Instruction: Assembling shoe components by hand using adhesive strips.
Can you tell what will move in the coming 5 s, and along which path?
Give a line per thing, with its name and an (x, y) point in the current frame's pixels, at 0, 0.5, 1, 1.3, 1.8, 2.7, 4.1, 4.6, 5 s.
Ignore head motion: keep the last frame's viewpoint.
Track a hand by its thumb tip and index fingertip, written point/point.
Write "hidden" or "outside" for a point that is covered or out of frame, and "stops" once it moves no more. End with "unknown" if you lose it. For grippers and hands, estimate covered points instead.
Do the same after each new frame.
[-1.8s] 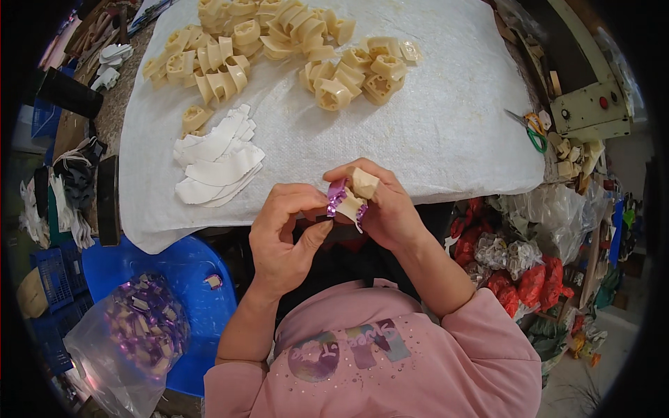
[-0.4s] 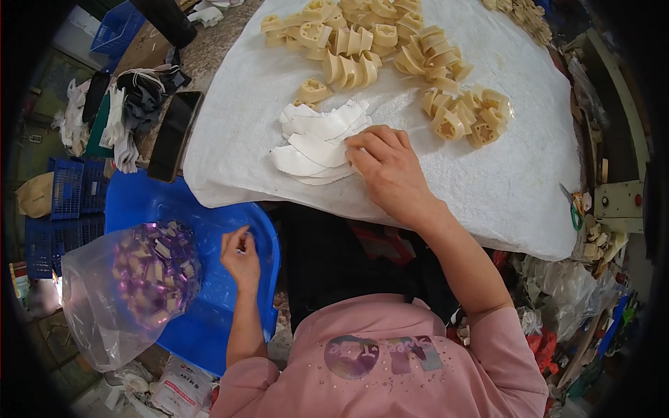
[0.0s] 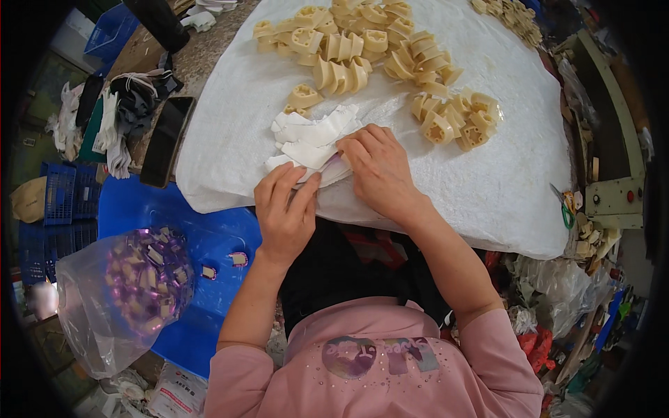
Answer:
beige plastic heel block: (437, 130) (437, 130) (437, 130) (437, 130) (433, 147) (464, 191) (433, 223) (425, 216) (423, 226)
purple strip with white backing: (326, 159) (330, 145) (429, 95) (358, 199) (372, 182) (380, 190) (399, 206) (414, 214) (410, 226)
left hand: (308, 192)/(317, 176) (310, 183)/(316, 179) (304, 196)/(309, 179) (344, 188)/(376, 185) (362, 172)/(385, 169) (372, 185)/(393, 176) (407, 214)/(415, 199) (408, 223)/(413, 209) (404, 227)/(413, 214)
right hand: (354, 161)/(348, 152) (360, 148)/(353, 132) (442, 123)/(447, 110) (394, 221)/(388, 213) (434, 168)/(437, 142) (462, 207)/(466, 184) (428, 225)/(449, 217) (423, 238)/(428, 230) (420, 237)/(425, 229)

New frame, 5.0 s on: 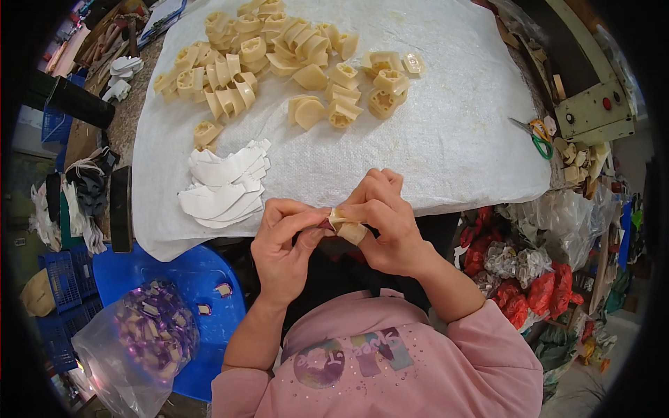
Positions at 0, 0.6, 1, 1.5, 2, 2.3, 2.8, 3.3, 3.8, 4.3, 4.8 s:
beige plastic heel block: (337, 219) (324, 226) (312, 225) (344, 232) (341, 234) (338, 230) (334, 216) (336, 216) (337, 231) (349, 249) (328, 233)
purple strip with white backing: (326, 224) (315, 227) (326, 194) (325, 215) (324, 233) (328, 231) (321, 220) (349, 219) (322, 222) (350, 266) (320, 221)
left hand: (320, 226)/(323, 211) (330, 234)/(331, 232) (308, 234)/(308, 236) (332, 244)/(335, 241) (329, 240)/(323, 245) (333, 242)/(330, 243) (333, 224)/(329, 212) (340, 229)/(331, 221) (329, 230)/(334, 186) (328, 244)/(335, 191) (312, 221)/(309, 185)
right hand: (346, 229)/(341, 222) (347, 237)/(339, 226) (350, 225)/(342, 211) (372, 224)/(352, 217) (356, 219)/(342, 205) (340, 233)/(330, 207) (346, 214)/(342, 203) (357, 230)/(348, 208) (337, 244)/(330, 201) (332, 225)/(331, 231) (331, 235)/(309, 208)

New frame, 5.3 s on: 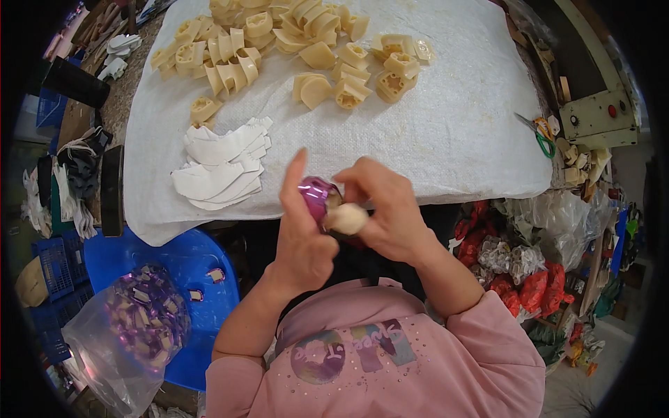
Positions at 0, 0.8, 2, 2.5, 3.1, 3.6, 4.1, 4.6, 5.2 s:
beige plastic heel block: (326, 202) (341, 211) (257, 224) (230, 242) (207, 258) stops
purple strip with white backing: (315, 195) (341, 232) (266, 209) (235, 232) (209, 253) stops
beige plastic heel block: hidden hidden hidden hidden hidden hidden hidden (352, 81) (366, 118)
purple strip with white backing: hidden hidden hidden hidden (221, 180) (240, 82) (252, 205) (251, 156) (308, 126)
left hand: (320, 240)/(292, 156) (345, 221)/(336, 185) (264, 225)/(231, 215) (203, 240)/(187, 227) (231, 207)/(220, 194) (235, 198)/(227, 185) (247, 215)/(275, 199) (244, 162)/(263, 133) (294, 129)/(315, 100)
right hand: (332, 207)/(333, 174) (347, 188)/(346, 193) (311, 180)/(296, 153) (245, 183)/(216, 172) (249, 165)/(232, 163) (258, 62)/(244, 60) (294, 212)/(273, 192) (347, 108)/(357, 86) (359, 133)/(357, 107)

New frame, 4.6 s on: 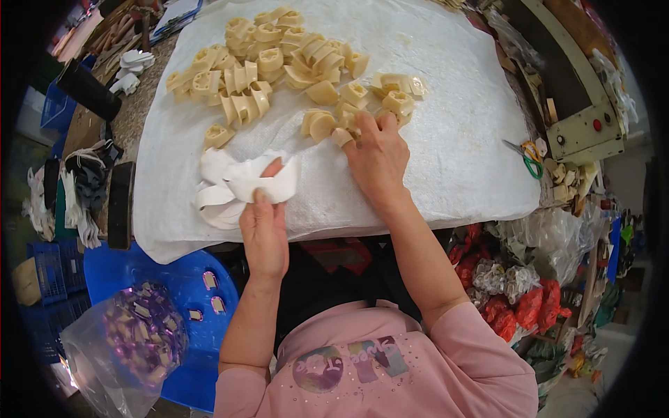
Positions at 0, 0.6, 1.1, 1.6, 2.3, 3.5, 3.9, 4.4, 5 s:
beige plastic heel block: (353, 118) (366, 152) (378, 159) (343, 232) (338, 238) (335, 230) (335, 242) (306, 217) (345, 242)
purple strip with white backing: (263, 184) (316, 160) (277, 144) (302, 215) (301, 233) (324, 233) (321, 217) (316, 197) (323, 227)
nested stack of beige heels: (318, 123) (331, 128) (315, 107) stops
left hand: (258, 190)/(274, 164) (305, 162)/(322, 136) (268, 146)/(288, 122) (286, 217)/(308, 198) (310, 240)/(323, 217) (321, 239)/(322, 221) (343, 240)/(332, 238) (304, 235)/(306, 230) (333, 254)/(336, 247)
right hand: (348, 142)/(358, 123) (359, 166)/(358, 143) (385, 177)/(372, 148) (353, 233)/(355, 215) (345, 234)/(347, 220) (343, 240)/(341, 228) (352, 252)/(342, 245) (348, 247)/(346, 229) (376, 230)/(353, 225)

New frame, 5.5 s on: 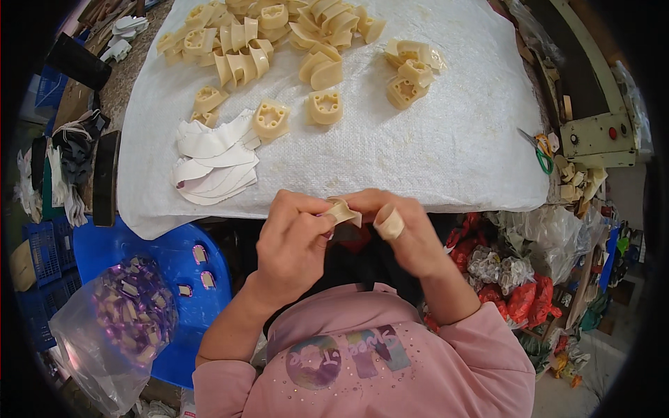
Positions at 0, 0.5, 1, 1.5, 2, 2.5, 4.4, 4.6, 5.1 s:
beige plastic heel block: (343, 213) (345, 222) (353, 210) (361, 224) (363, 213) (354, 233) (348, 213) (351, 224) (356, 219)
purple strip with white backing: (329, 232) (337, 223) (338, 217) (363, 238) (345, 222) (341, 219) (339, 232) (344, 240) (356, 241)
left hand: (329, 224)/(327, 225) (335, 229)/(333, 236) (351, 219)/(343, 210) (355, 222)/(345, 215) (329, 230)/(337, 176) (320, 224)/(322, 163) (349, 228)/(341, 187) (347, 233)/(349, 192) (358, 229)/(349, 196)
right hand: (368, 215)/(347, 204) (348, 226)/(335, 192) (356, 207)/(354, 198) (365, 216)/(369, 209) (364, 225)/(365, 173) (343, 206)/(329, 208) (360, 176)/(352, 191) (358, 208)/(361, 208) (368, 196)/(351, 200)

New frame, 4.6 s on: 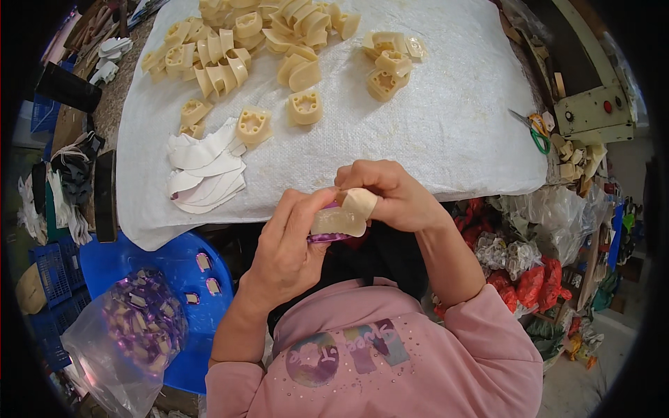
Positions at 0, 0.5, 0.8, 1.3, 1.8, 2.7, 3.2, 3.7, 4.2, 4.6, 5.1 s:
beige plastic heel block: (334, 222) (339, 216) (332, 207) (317, 195) (330, 212) (195, 263) (184, 281) stops
purple strip with white backing: (328, 237) (341, 238) (340, 185) (326, 176) (317, 196) (194, 260) (186, 279) stops
purple strip with white backing: hidden hidden hidden hidden hidden (199, 151) (187, 155) (190, 153) (203, 129) (256, 126) (215, 155)
left hand: (336, 230)/(332, 189) (348, 225)/(333, 194) (345, 211)/(318, 187) (341, 205)/(316, 177) (321, 198)/(346, 201) (196, 264)/(198, 265) (235, 190)/(228, 173) (233, 190)/(228, 173) (234, 191)/(232, 174) (243, 195)/(229, 174) (213, 163)/(215, 134)
right hand: (343, 205)/(347, 205) (353, 191)/(337, 197) (350, 180)/(325, 183) (367, 181)/(337, 166) (327, 181)/(331, 190) (247, 175)/(233, 164) (231, 148)/(232, 148) (237, 152)/(236, 149) (237, 110)/(241, 106) (301, 125)/(298, 120) (279, 138)/(250, 123)

